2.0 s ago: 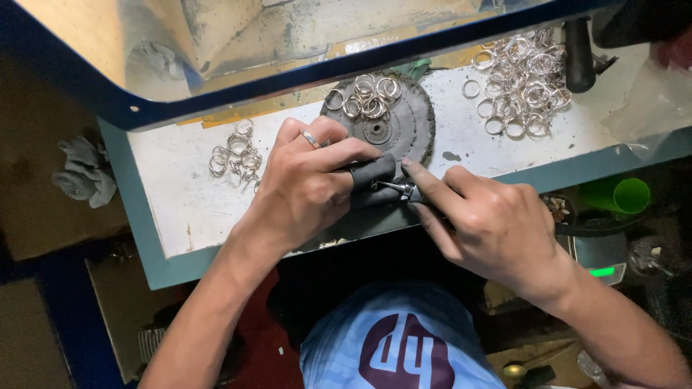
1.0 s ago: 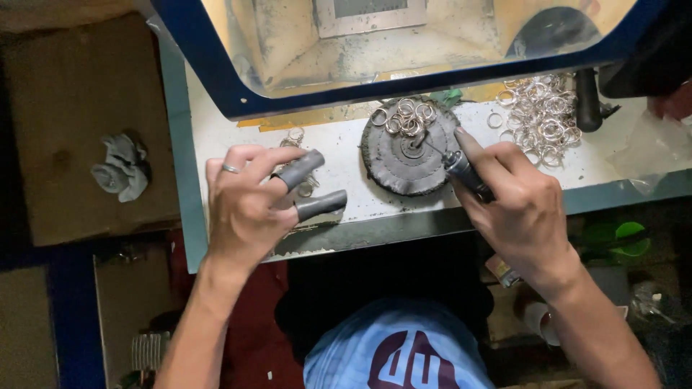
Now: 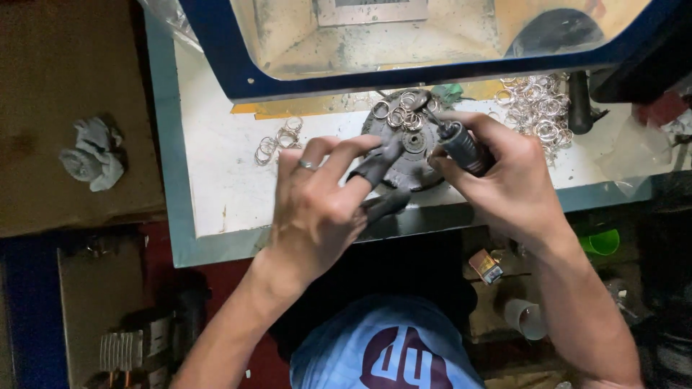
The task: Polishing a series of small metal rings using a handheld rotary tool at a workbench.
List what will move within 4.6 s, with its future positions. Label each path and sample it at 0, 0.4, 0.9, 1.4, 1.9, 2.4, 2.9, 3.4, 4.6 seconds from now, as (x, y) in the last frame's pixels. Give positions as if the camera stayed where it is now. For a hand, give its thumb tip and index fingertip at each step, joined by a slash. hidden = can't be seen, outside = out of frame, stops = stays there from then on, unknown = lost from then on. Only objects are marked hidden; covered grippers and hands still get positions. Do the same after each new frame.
handheld rotary tool: (461, 146) (462, 158) (451, 175) (442, 165) (501, 142) (481, 123) (482, 199) (450, 202) (450, 201)
small silver ring: (431, 155) (426, 187) (415, 182) (414, 184) (411, 186) (413, 187) stops
left hand: (377, 182)/(371, 166) (436, 180)/(420, 172) (405, 190)/(394, 190) (399, 200)/(395, 190) (387, 191)/(386, 200) (377, 192)/(380, 200) (377, 179)/(384, 193) (394, 176)/(410, 184) (396, 171)/(420, 179)
right hand: (434, 163)/(436, 118) (436, 181)/(432, 119) (427, 187)/(435, 123) (422, 181)/(437, 108) (492, 147)/(507, 123) (475, 132)/(491, 107) (475, 207)/(476, 166) (447, 211)/(444, 171) (449, 212)/(443, 170)

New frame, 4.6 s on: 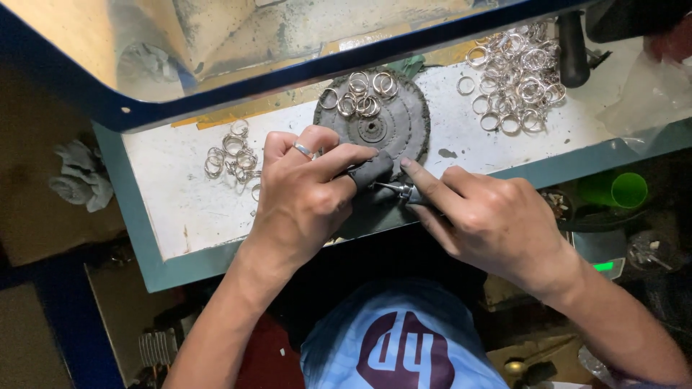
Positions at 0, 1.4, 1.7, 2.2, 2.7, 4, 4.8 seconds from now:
handheld rotary tool: (416, 194) (457, 174) (457, 170) (453, 104) (398, 89) (451, 157) (443, 96)
small silver ring: (374, 186) (371, 188) (372, 187) (262, 185) (262, 185) (262, 185) hidden
small silver ring: hidden hidden hidden hidden hidden (381, 187) (365, 186)
left hand: (347, 171)/(375, 177) (349, 163)/(367, 172) (337, 170)/(355, 181) (231, 202)/(242, 161) (264, 212)/(262, 181) (346, 204)/(354, 209) (335, 192)/(357, 196)
right hand: (418, 206)/(403, 161) (456, 188)/(451, 136) (455, 183)/(454, 133) (442, 120)/(460, 56) (389, 96)/(400, 81) (429, 169)/(471, 87) (433, 106)/(451, 67)

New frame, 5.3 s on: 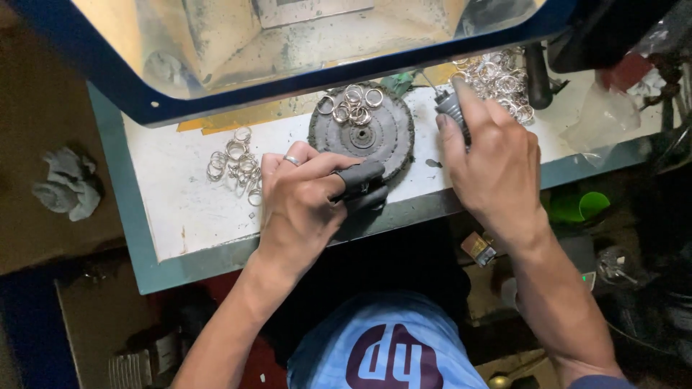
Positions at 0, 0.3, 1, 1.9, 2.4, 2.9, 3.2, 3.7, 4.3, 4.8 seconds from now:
handheld rotary tool: (451, 109) (425, 106) (444, 129) (406, 196) (405, 198) (403, 198) (404, 199) (404, 196) (401, 199) (444, 199)
left hand: (339, 198)/(349, 197) (335, 195)/(357, 190) (340, 192)/(349, 194) (329, 199)/(340, 202) (332, 199)/(336, 205) (330, 195)/(345, 198) (330, 205)/(340, 205) (329, 200)/(331, 206) (334, 199)/(339, 205) (334, 192)/(341, 201)
right hand: (443, 120)/(458, 78) (415, 115)/(436, 75) (438, 141)/(448, 98) (402, 206)/(391, 164) (402, 206)/(392, 165) (403, 205)/(391, 166) (404, 208)/(390, 167) (405, 208)/(391, 165) (402, 208)/(390, 166) (441, 210)/(437, 163)

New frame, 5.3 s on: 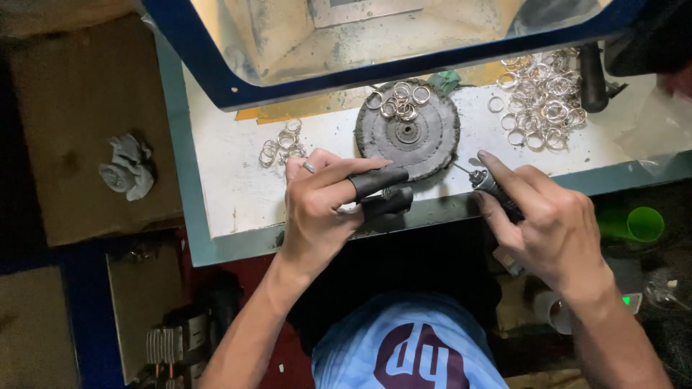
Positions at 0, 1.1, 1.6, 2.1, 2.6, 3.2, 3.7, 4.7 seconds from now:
handheld rotary tool: (488, 185) (426, 97) (433, 162) (429, 173) (480, 110) (486, 150) (450, 191) (443, 190)
left hand: (400, 199)/(394, 177) (353, 205)/(326, 174) (365, 203)/(370, 188) (387, 192)/(381, 190) (372, 190)/(375, 195) (373, 177)/(379, 188) (371, 184)/(388, 179) (371, 183)/(397, 174)
right hand: (486, 198)/(484, 153) (420, 107)/(439, 101) (411, 173)/(414, 119) (412, 181)/(427, 111) (472, 116)/(482, 97) (478, 159)/(481, 125) (447, 201)/(443, 162) (439, 199)/(433, 158)

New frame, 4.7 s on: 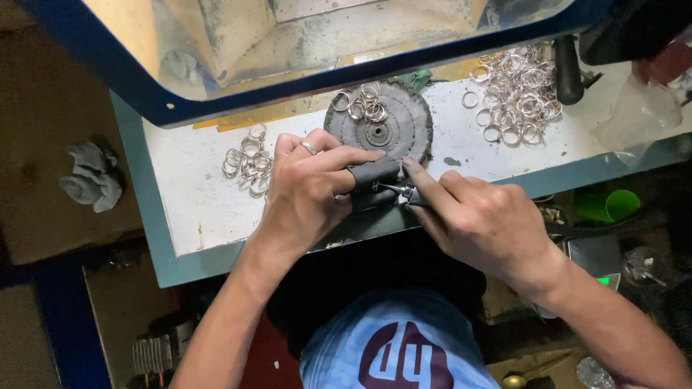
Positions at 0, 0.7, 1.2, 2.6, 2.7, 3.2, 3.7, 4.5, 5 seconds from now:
handheld rotary tool: (418, 196) (417, 197) (421, 196) (418, 197) (418, 197) (419, 198) (439, 202) (458, 187) (411, 125)
small silver ring: (375, 186) (375, 187) (376, 186) (375, 187) (376, 186) (375, 187) (378, 188) (342, 195) (272, 183)
left hand: (344, 191)/(370, 181) (346, 190)/(368, 184) (346, 188)/(364, 187) (340, 188)/(357, 192) (344, 188)/(353, 195) (349, 187)/(354, 195) (333, 183)/(350, 198) (335, 186)/(329, 192) (256, 193)/(249, 199)
right hand: (415, 204)/(407, 162) (416, 203)/(405, 163) (419, 207)/(409, 161) (417, 206)/(403, 164) (417, 204)/(403, 163) (417, 207)/(401, 164) (437, 212)/(427, 162) (455, 201)/(450, 149) (398, 139)/(397, 85)

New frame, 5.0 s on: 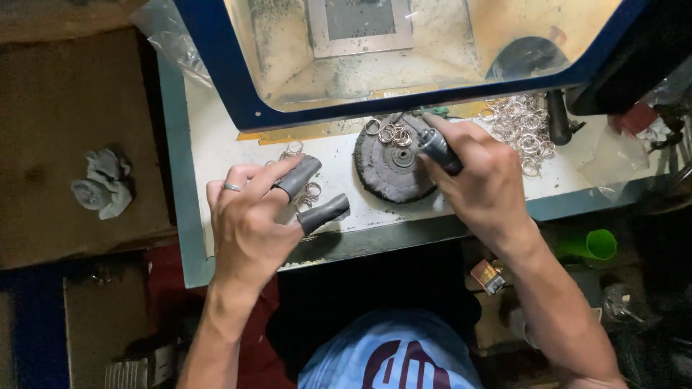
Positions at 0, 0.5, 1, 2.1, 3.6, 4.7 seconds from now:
handheld rotary tool: (437, 148) (419, 143) (427, 152) (429, 180) (423, 186) (422, 191)
left hand: (297, 197)/(291, 202) (328, 220)/(337, 201) (350, 221)/(348, 218) (378, 210)/(379, 209) (377, 224)/(374, 199) (385, 214)/(384, 205)
right hand: (424, 160)/(429, 115) (413, 151)/(413, 110) (418, 160)/(418, 119) (408, 187)/(429, 125) (405, 191)/(440, 123) (405, 196)/(437, 132)

